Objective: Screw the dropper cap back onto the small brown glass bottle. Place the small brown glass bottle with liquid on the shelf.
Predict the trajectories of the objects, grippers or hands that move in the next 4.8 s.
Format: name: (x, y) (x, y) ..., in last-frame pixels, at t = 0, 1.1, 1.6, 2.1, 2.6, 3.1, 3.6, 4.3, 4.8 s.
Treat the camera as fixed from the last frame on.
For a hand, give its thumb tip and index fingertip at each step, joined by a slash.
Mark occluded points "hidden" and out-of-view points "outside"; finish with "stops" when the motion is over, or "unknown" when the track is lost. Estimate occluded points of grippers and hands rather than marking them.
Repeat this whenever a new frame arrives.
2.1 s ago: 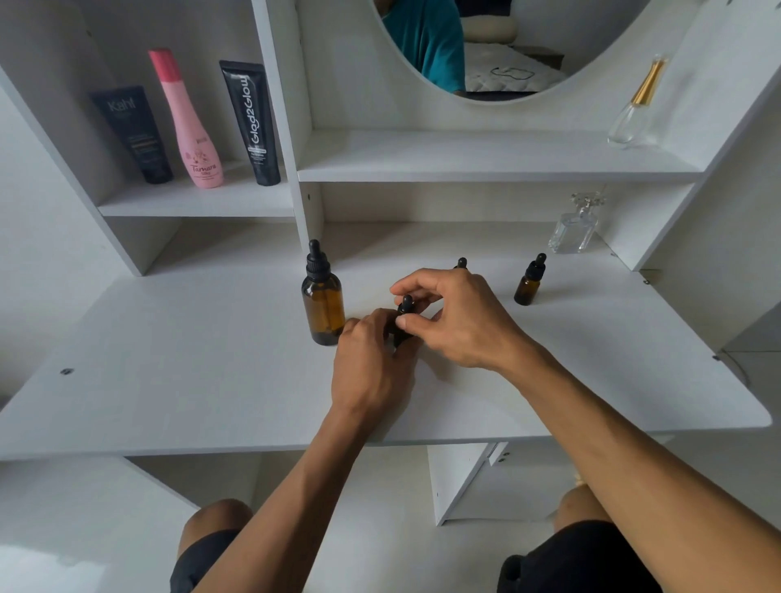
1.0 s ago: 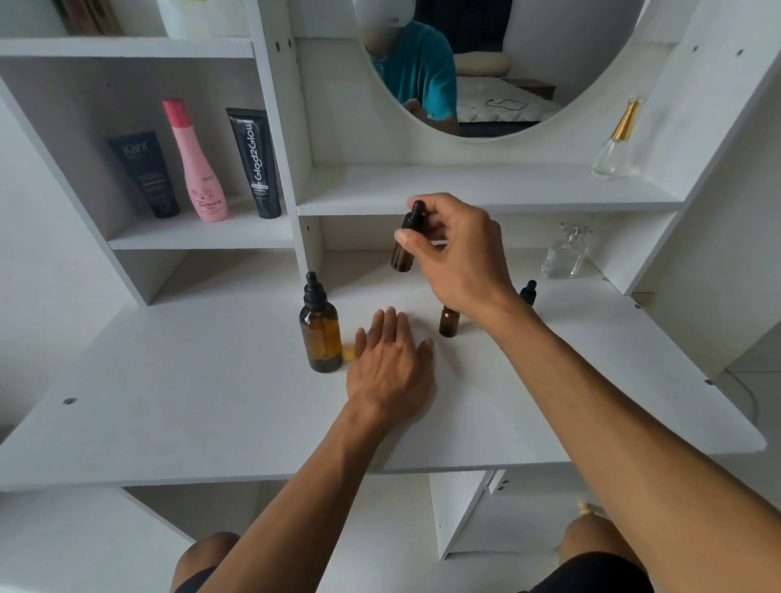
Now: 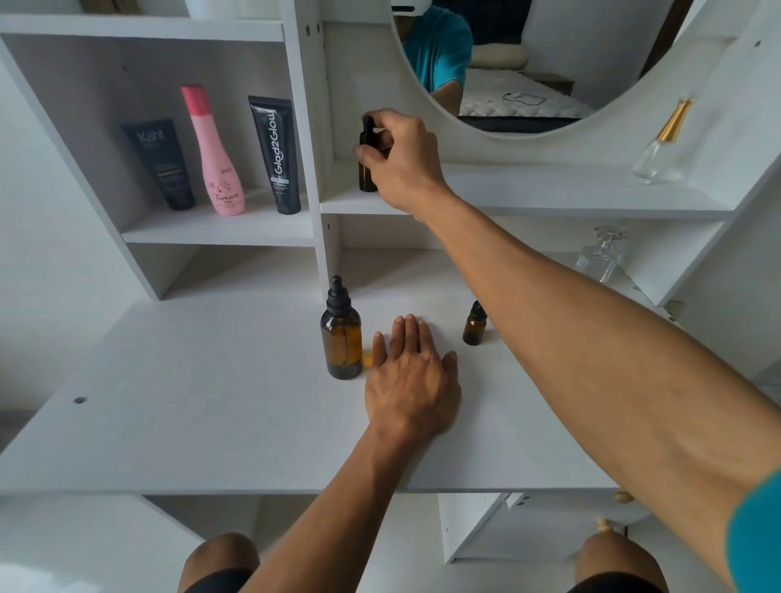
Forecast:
small brown glass bottle: (473, 330) (473, 330) (479, 332) (458, 365) (443, 376) (441, 375) (438, 375) (438, 373) (442, 368)
small black dropper cap: (478, 309) (478, 309) (484, 307) (466, 334) (450, 350) (447, 349) (447, 351) (450, 337) (515, 337)
left hand: (447, 348)/(418, 313) (447, 350)/(416, 315) (446, 350)/(420, 316) (465, 376)/(445, 348) (446, 372)/(445, 365) (448, 371)/(444, 378) (450, 369)/(445, 375) (454, 371)/(443, 369) (459, 375)/(441, 360)
right hand: (360, 147)/(367, 124) (470, 281)/(483, 243) (473, 316)/(481, 304) (451, 345)/(455, 328) (431, 356)/(440, 337) (433, 358)/(430, 334) (433, 361)/(432, 330) (439, 347)/(429, 317) (491, 337)/(498, 316)

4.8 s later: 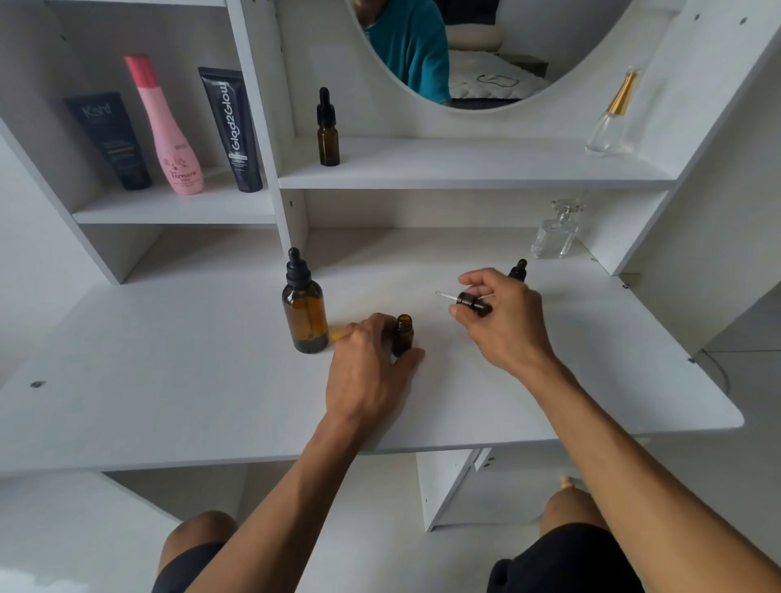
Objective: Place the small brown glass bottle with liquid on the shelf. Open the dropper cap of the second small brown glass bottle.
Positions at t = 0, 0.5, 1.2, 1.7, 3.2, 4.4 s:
small black dropper cap: (470, 302) (462, 314) stops
large black-capped glass dropper: (298, 269) (298, 269) (298, 269) (298, 269) (298, 198) (297, 226)
left hand: (421, 343)/(404, 330) (418, 344)/(403, 327) (418, 351)/(387, 317) (323, 333)/(289, 335) (324, 312)/(292, 287) (324, 311)/(291, 286)
right hand: (453, 307)/(459, 287) (447, 315)/(456, 302) (444, 321)/(463, 283) (338, 267)/(347, 246) (282, 168)/(288, 166) (284, 196)/(290, 199)

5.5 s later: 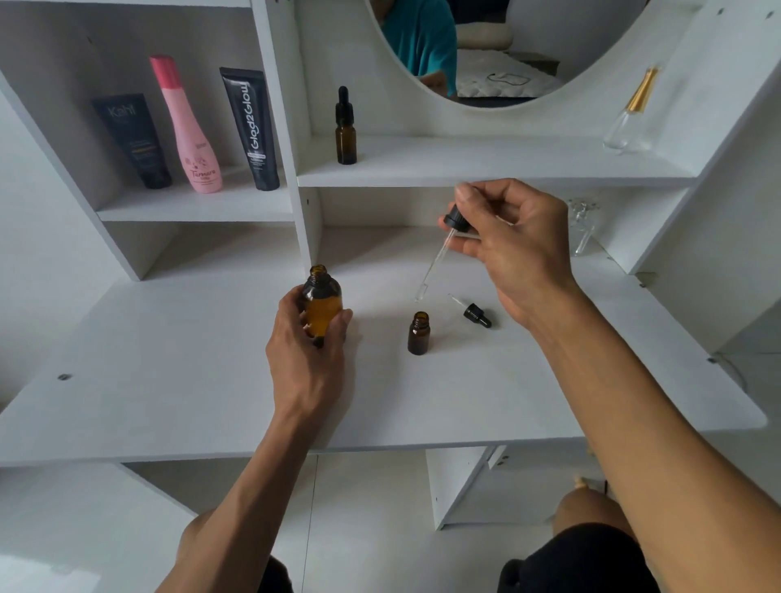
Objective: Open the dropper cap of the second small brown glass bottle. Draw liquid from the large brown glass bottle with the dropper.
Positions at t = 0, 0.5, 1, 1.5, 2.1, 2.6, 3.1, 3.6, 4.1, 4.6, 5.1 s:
large black-capped glass dropper: (456, 223) (456, 243) (449, 246) (441, 249) (433, 249) (433, 249) (364, 186) (316, 182) (313, 194) (313, 221) (314, 233)
right hand: (460, 188)/(460, 196) (459, 212)/(459, 217) (449, 216)/(451, 222) (438, 217)/(442, 227) (428, 216)/(432, 227) (425, 217)/(430, 227) (367, 150)/(360, 151) (313, 145)/(308, 148) (310, 159)/(306, 160) (309, 187)/(307, 197) (310, 201)/(309, 211)

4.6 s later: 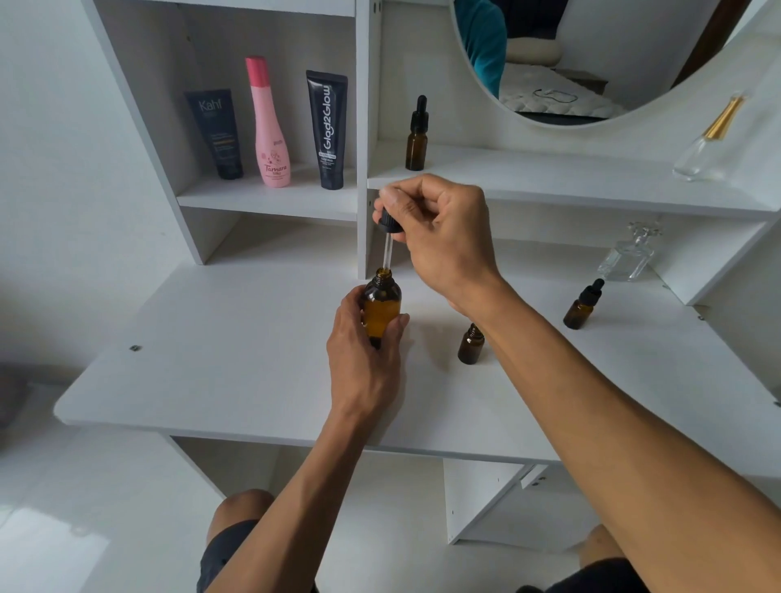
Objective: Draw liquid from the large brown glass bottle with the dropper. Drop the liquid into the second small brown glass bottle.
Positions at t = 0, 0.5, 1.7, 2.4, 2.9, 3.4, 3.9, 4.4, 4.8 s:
large black-capped glass dropper: (390, 224) (390, 235) (516, 218) (518, 255) (511, 260) (507, 262) (485, 209) (410, 184) (401, 198)
right hand: (391, 191)/(384, 199) (389, 204)/(384, 213) (527, 182)/(518, 189) (525, 224)/(522, 227) (516, 227)/(514, 234) (511, 229)/(507, 240) (496, 174)/(486, 177) (414, 146)/(404, 149) (403, 165)/(396, 167)

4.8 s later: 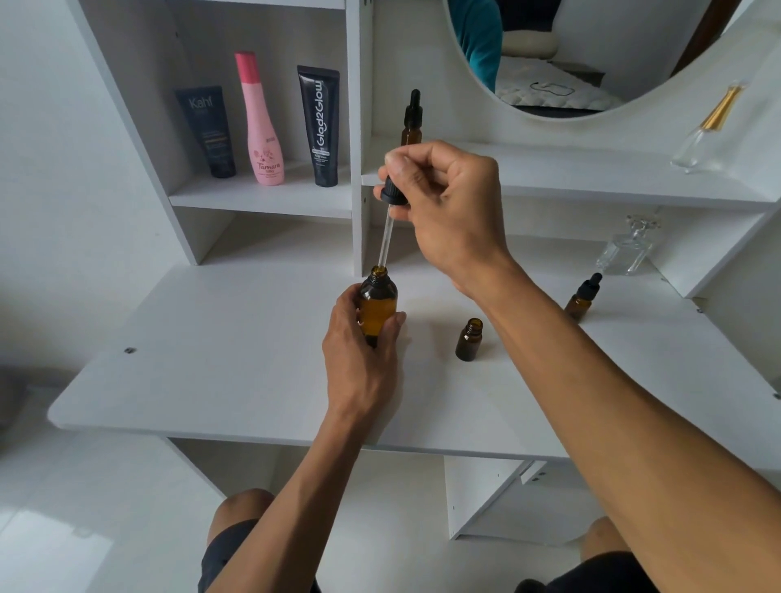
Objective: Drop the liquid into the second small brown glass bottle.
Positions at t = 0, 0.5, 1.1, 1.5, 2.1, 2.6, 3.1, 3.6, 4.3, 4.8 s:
large black-capped glass dropper: (394, 194) (388, 217) (385, 233) (388, 221) (443, 178) (525, 230) (521, 250) (507, 258) (505, 258) (486, 203)
right hand: (396, 160)/(389, 163) (387, 185)/(383, 196) (382, 200)/(380, 210) (388, 190)/(386, 194) (456, 136)/(447, 142) (536, 194)/(532, 201) (527, 219)/(525, 222) (511, 225)/(506, 232) (507, 223)/(505, 232) (496, 164)/(490, 171)

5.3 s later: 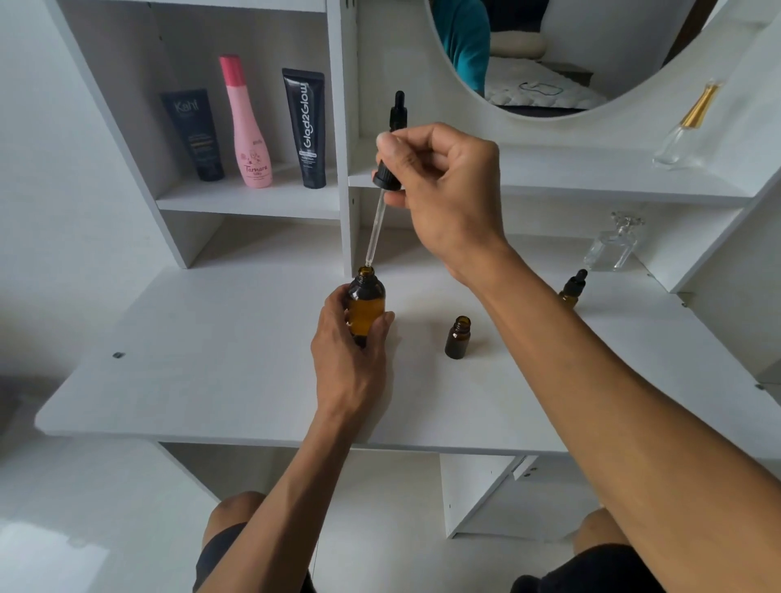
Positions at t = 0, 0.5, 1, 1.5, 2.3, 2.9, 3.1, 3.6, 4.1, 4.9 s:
large black-capped glass dropper: (387, 178) (373, 202) (369, 230) (369, 232) (456, 186) (501, 241) (497, 246) (490, 255) stops
right hand: (387, 139)/(384, 147) (367, 168)/(368, 179) (363, 197)/(366, 208) (364, 199)/(367, 211) (467, 144)/(459, 153) (507, 206)/(503, 212) (503, 213)/(500, 218) (492, 221)/(492, 228) (486, 221)/(486, 233) (484, 216)/(486, 231)

